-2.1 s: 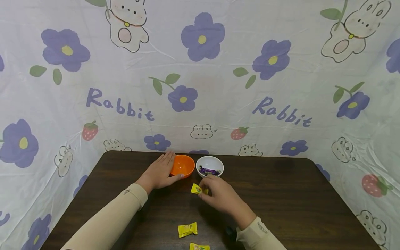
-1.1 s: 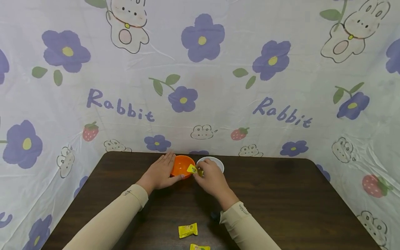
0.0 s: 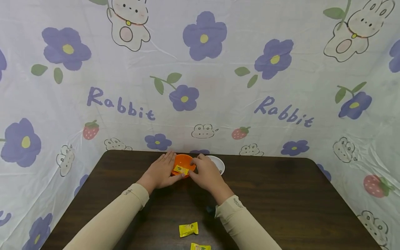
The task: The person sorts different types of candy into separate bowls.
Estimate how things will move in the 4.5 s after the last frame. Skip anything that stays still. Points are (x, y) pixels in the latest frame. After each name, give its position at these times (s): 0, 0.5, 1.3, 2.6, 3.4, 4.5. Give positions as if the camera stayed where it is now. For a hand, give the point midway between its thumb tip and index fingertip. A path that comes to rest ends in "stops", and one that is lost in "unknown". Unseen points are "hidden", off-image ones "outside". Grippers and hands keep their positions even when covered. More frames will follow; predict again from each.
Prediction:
right hand: (194, 164) (193, 171) (191, 192) (196, 215) (194, 219) (192, 222)

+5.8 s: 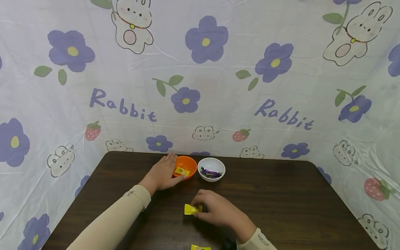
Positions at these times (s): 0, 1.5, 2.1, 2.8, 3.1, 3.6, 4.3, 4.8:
yellow wrapped candy: (193, 209) (202, 177) (201, 174) (197, 172) (196, 172) (194, 172) (190, 171) (189, 173)
right hand: (196, 204) (203, 174) (202, 171) (200, 169) (198, 169) (197, 168) (195, 166) (197, 169)

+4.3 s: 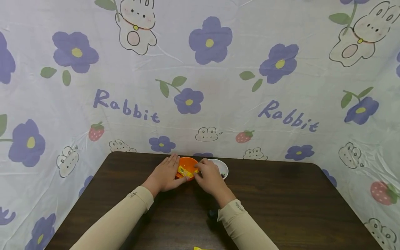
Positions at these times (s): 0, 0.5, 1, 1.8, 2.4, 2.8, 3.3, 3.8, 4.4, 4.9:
yellow wrapped candy: (200, 249) (200, 249) (200, 249) (200, 249) (200, 249) (200, 249) (200, 249) outside (199, 236) (208, 202)
right hand: (197, 167) (200, 170) (202, 178) (206, 225) (211, 240) (210, 241) (205, 243) (201, 245) (202, 227) (209, 197)

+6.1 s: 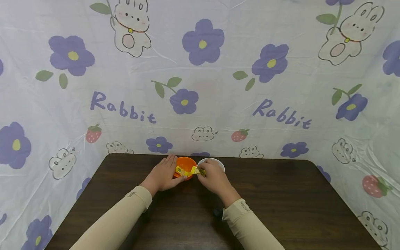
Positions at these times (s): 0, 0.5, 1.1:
yellow wrapped candy: (198, 171) (194, 170) (190, 172)

